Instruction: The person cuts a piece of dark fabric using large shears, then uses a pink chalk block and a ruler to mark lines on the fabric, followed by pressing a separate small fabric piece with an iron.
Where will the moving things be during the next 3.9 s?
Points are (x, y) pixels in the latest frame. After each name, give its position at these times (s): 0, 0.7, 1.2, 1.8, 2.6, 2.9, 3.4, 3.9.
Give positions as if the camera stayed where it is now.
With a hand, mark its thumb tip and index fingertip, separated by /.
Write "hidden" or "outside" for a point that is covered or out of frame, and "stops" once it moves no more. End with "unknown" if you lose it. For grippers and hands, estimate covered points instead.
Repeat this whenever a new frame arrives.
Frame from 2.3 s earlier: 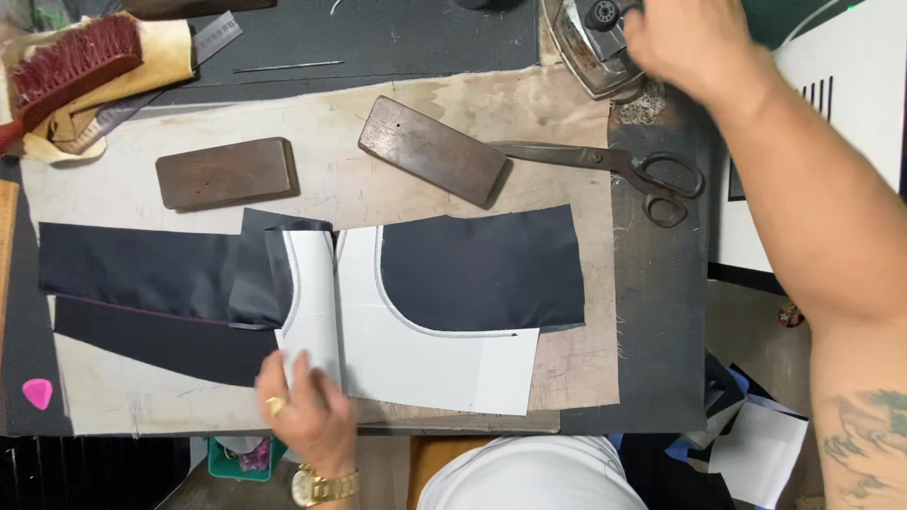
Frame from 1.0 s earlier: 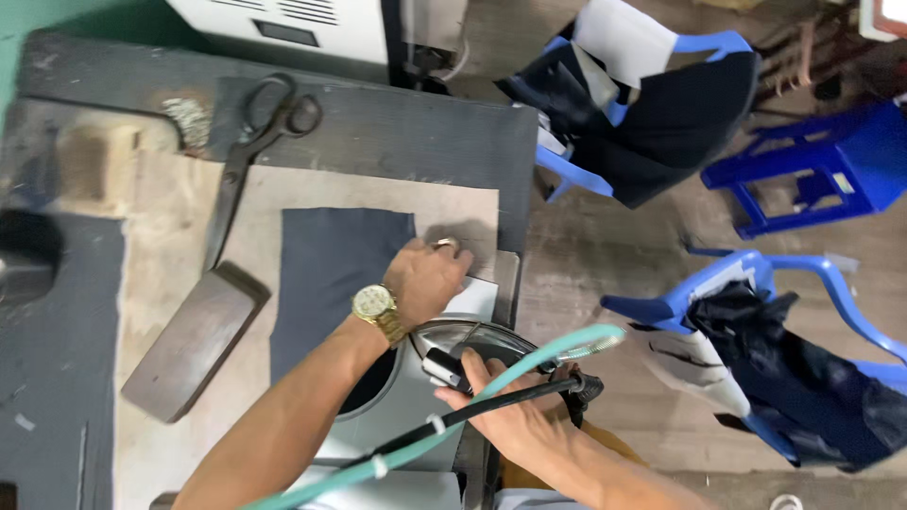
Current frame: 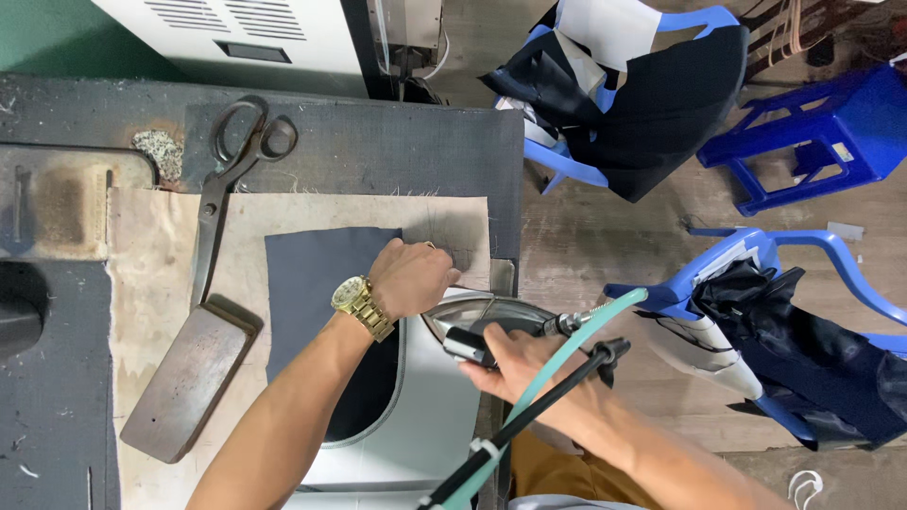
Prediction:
steam iron: (496, 337) (492, 370) (495, 352) (481, 320) (455, 372) (454, 358) (443, 302) (454, 307)
rectangular metal weight block: (190, 380) (190, 380) (190, 380) (190, 380) (190, 380) (190, 380) (207, 383) (214, 352)
left hand: (455, 270)/(429, 287) (463, 287)/(440, 293) (464, 288)/(442, 293) (372, 260)/(364, 251) (414, 281)/(397, 280) (412, 278)/(397, 276) (110, 498)/(164, 437) (228, 401)/(183, 362)
right hand: (464, 367)/(505, 353) (460, 416)/(495, 390) (465, 395)/(504, 379) (469, 353)/(492, 330) (438, 427)/(468, 401) (433, 404)/(474, 378) (423, 334)/(455, 309) (437, 346)/(459, 315)

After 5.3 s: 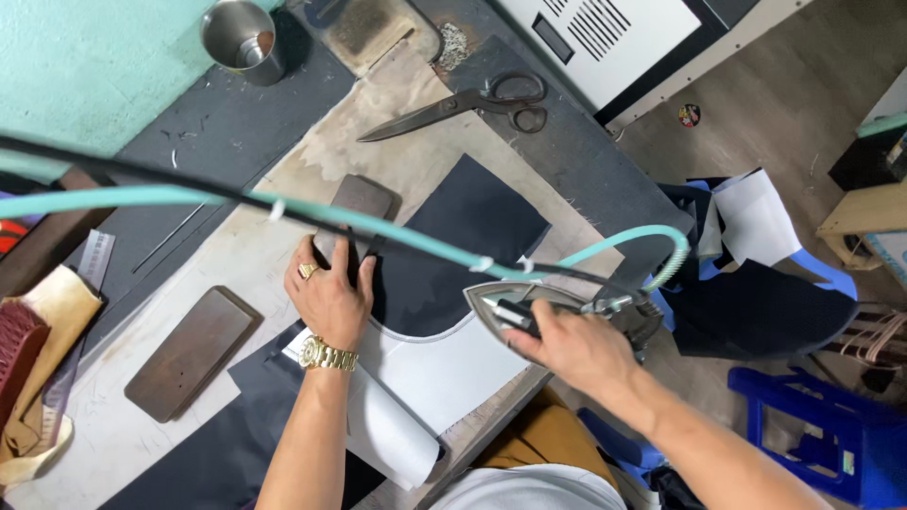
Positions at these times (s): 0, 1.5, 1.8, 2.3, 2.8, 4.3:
steam iron: (536, 317) (578, 337) (542, 320) (535, 330) (536, 327) (537, 323)
rectangular metal weight block: (351, 224) (465, 350) (448, 334) stops
left hand: (372, 261)/(346, 237) (452, 353)/(454, 310) (525, 244)/(538, 247) (541, 289)/(531, 276) (534, 274)/(524, 274) (528, 262)/(511, 258)
right hand: (509, 338)/(538, 332) (549, 357)/(578, 357) (495, 334)/(535, 330) (487, 330)/(510, 351) (485, 332)/(519, 344) (486, 330)/(527, 345)

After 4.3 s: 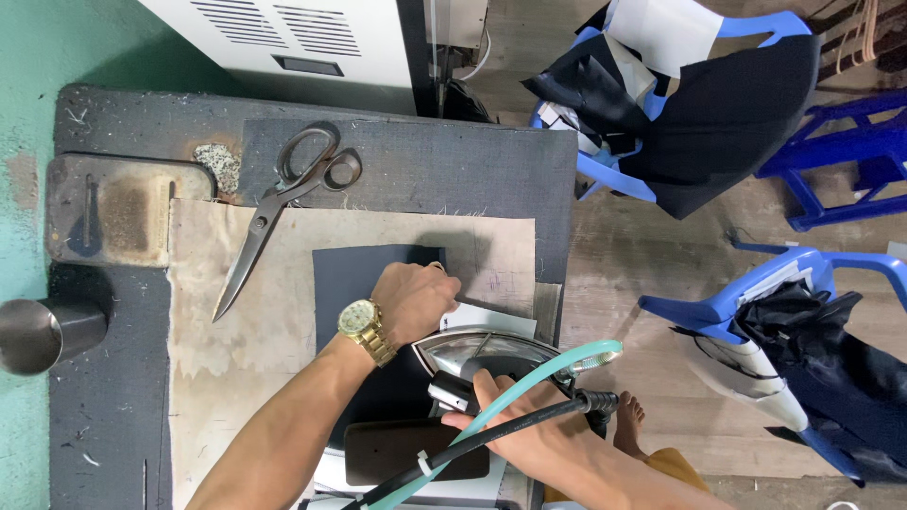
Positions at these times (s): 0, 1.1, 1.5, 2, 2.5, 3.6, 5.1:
steam iron: (490, 371) (506, 338) (553, 274) (460, 375) (464, 333) (62, 253) (115, 237)
rectangular metal weight block: (415, 452) (432, 440) (426, 362) (502, 465) (464, 408) (212, 434) (212, 434)
dark fabric panel with satin lining and white backing: (383, 411) (383, 411) (383, 411) (383, 411) (383, 411) outside outside
left hand: (453, 297)/(437, 305) (441, 471)/(428, 415) (464, 377)/(426, 364) (540, 466)/(501, 484) (493, 416)/(458, 428) outside (431, 398)/(403, 390)
right hand: (448, 421)/(496, 403) (474, 345)/(522, 328) (547, 289)/(566, 269) (490, 403)/(470, 364) (464, 343)/(466, 309) (136, 229)/(69, 213) (475, 304)/(462, 289)

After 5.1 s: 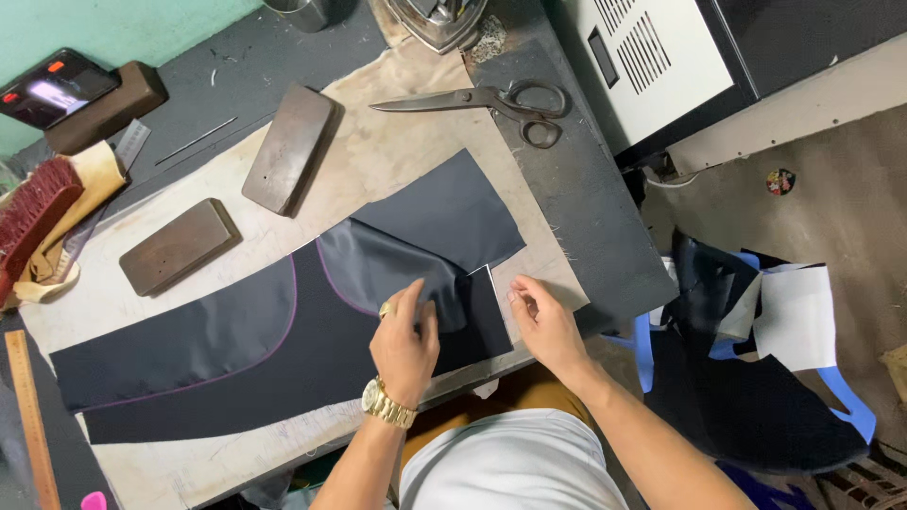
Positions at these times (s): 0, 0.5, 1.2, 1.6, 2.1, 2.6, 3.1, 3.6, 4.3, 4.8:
large metal shears: (482, 98) (482, 98) (482, 98) (482, 98) (482, 98) (485, 100) (538, 148) (577, 381) (552, 428) (542, 416)
dark fabric panel with satin lining and white backing: (298, 333) (308, 330) (308, 330) (308, 330) (308, 330) (308, 330) (308, 330) (312, 330) (318, 327) (310, 319)
left hand: (426, 304)/(420, 280) (462, 344)/(461, 328) (432, 365)/(444, 348) (428, 361)/(437, 346) (442, 368)/(449, 353) (435, 371)/(446, 361) (424, 396)/(436, 375) (432, 391)/(444, 380) (472, 368)/(476, 358) (491, 352)/(499, 349)
right hand: (510, 297)/(513, 281) (519, 282)/(507, 275) (541, 296)/(530, 285) (517, 327)/(505, 321) (534, 300)/(523, 298) (540, 137)/(523, 122) (578, 196)/(565, 178) (578, 432)/(573, 422) (569, 483)/(556, 481) (553, 471)/(540, 469)

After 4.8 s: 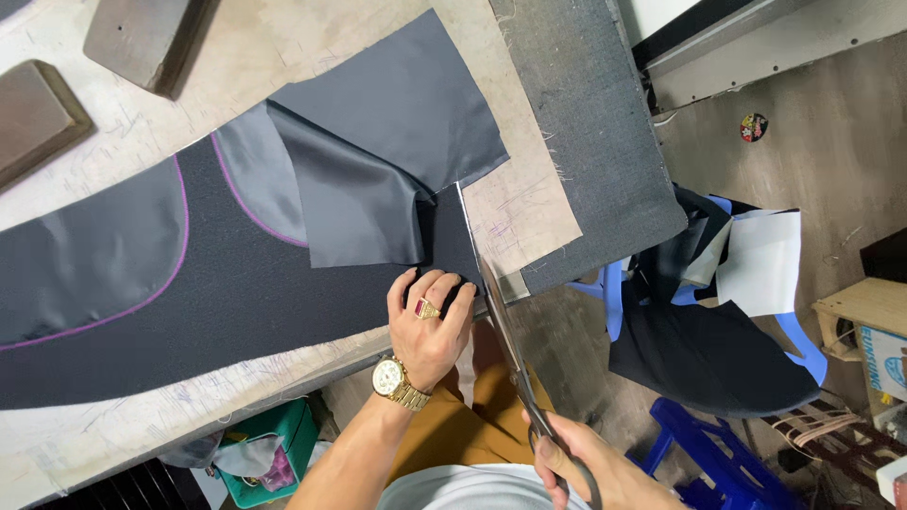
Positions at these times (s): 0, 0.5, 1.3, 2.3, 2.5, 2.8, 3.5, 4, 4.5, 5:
large metal shears: (519, 368) (506, 360) (541, 106) hidden hidden hidden (536, 90) stops
pink tailor's chalk: outside outside outside outside outside (13, 482) (316, 416) (503, 361) (534, 345) (568, 297)
clear plastic ruler: outside outside outside outside outside outside (251, 353) (452, 234) stops
left hand: (460, 292)/(470, 288) (456, 287)/(467, 289) (480, 504)/(492, 467) outside outside outside (178, 327)/(148, 329) (465, 281)/(473, 286) (465, 282)/(452, 223) (470, 276)/(448, 217)
right hand: (532, 434)/(512, 428) (510, 427)/(502, 417) (566, 182)/(583, 180) outside outside unknown

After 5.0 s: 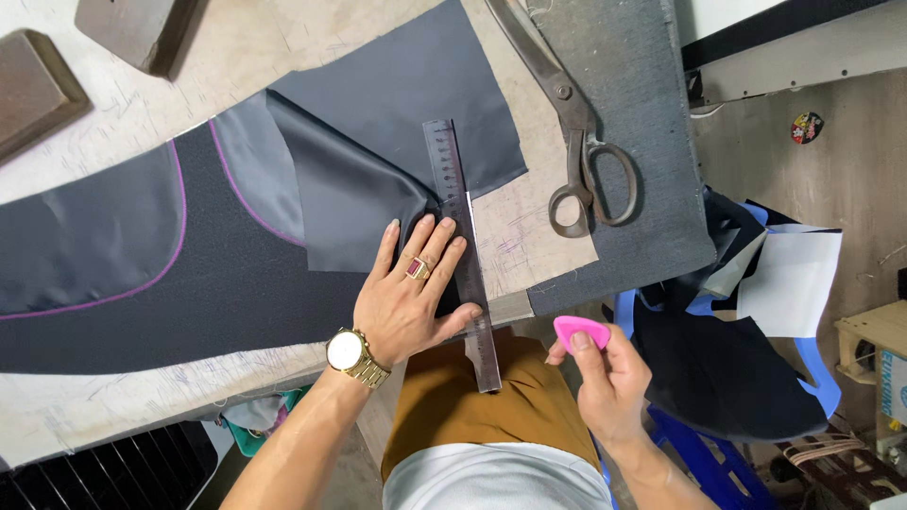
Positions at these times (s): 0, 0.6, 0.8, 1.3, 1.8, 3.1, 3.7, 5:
pink tailor's chalk: (581, 333) (593, 317) (594, 317) (594, 318) (590, 317) (477, 214) (472, 206) (620, 300)
clear plastic ruler: (462, 255) (462, 248) (464, 247) (465, 249) (461, 253) (446, 256) (449, 254) (468, 290)
left hand: (480, 304)/(463, 241) (481, 303)/(464, 241) (481, 303)/(464, 241) (481, 303)/(464, 241) (480, 303)/(464, 241) (479, 300)/(467, 239) (480, 299)/(467, 237) (455, 364)/(441, 374)
right hand: (580, 336)/(564, 326) (596, 319)/(576, 309) (596, 319)/(577, 311) (598, 321)/(579, 318) (592, 320)/(575, 314) (491, 215)/(498, 202) (484, 207)/(488, 190) (616, 291)/(617, 275)

